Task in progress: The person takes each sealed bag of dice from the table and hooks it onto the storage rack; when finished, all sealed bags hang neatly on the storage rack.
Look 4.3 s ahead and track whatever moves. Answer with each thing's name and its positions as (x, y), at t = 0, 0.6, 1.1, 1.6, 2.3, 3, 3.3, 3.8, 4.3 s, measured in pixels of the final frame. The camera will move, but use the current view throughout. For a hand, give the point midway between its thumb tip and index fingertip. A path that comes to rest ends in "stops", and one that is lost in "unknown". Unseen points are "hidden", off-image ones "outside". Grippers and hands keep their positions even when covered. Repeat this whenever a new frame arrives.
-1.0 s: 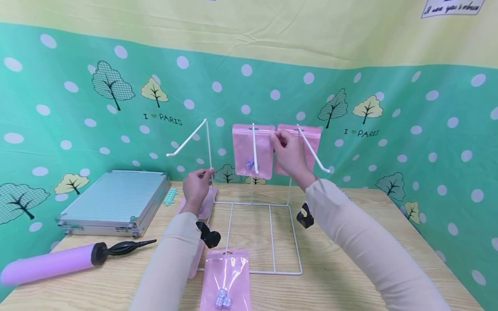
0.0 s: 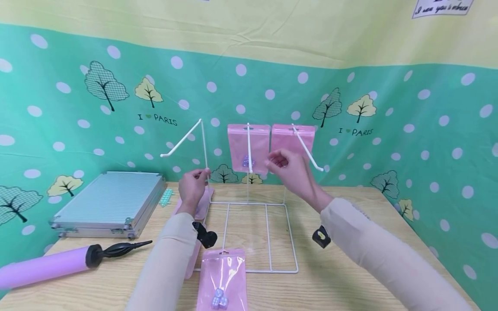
right hand: (264, 162) (249, 209) (239, 239) (236, 258) (232, 264) (233, 266) (233, 269) (231, 266) (231, 260)

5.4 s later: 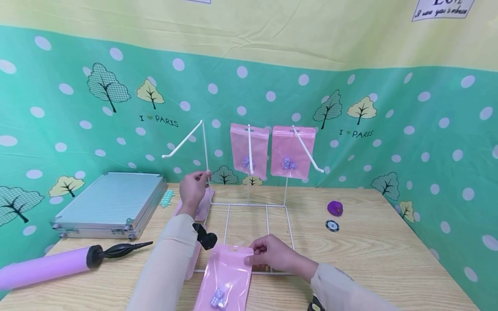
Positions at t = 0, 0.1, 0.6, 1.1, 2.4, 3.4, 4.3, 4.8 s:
pink sealed bag of dice: (225, 281) (226, 279) (244, 271) (261, 262) (254, 213) (249, 199) (250, 170) (250, 158)
right hand: (242, 263) (244, 262) (256, 250) (273, 243) (276, 193) (267, 178) (262, 154) (261, 144)

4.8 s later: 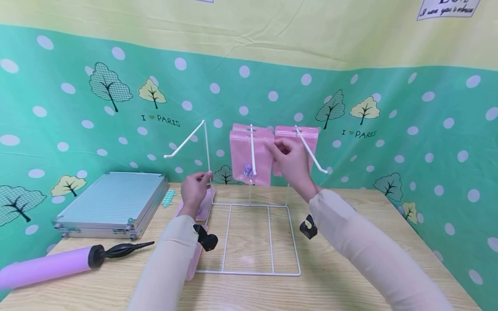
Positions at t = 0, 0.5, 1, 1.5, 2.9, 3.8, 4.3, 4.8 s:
right hand: (263, 145) (262, 140) (264, 139) (264, 138) (276, 172) (300, 202) (293, 198) (286, 193)

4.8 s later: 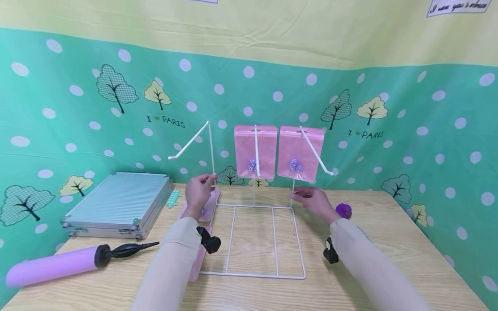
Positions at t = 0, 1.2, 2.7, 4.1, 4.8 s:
left hand: (212, 176) (212, 176) (212, 177) (180, 207) (176, 231)

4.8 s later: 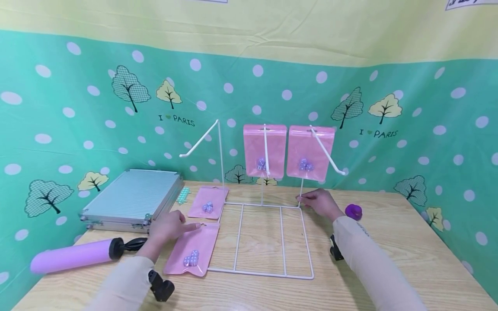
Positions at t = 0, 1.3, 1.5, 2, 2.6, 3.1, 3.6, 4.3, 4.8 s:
left hand: (185, 227) (190, 230) (191, 230) (193, 231) (193, 231) (188, 223) (194, 224) (196, 220) (201, 218)

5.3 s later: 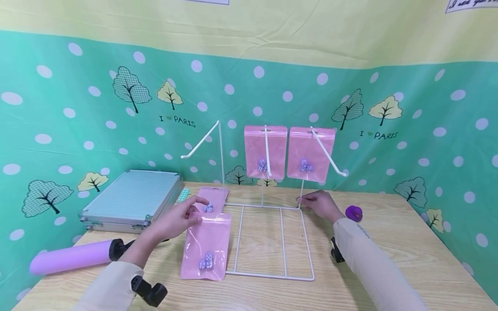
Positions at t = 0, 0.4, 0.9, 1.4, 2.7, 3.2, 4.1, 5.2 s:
pink sealed bag of dice: (206, 246) (208, 247) (212, 247) (212, 228) (179, 197) (184, 194) (198, 175) (211, 157)
left hand: (200, 214) (201, 223) (203, 223) (201, 211) (156, 166) (167, 159) (181, 149) (196, 136)

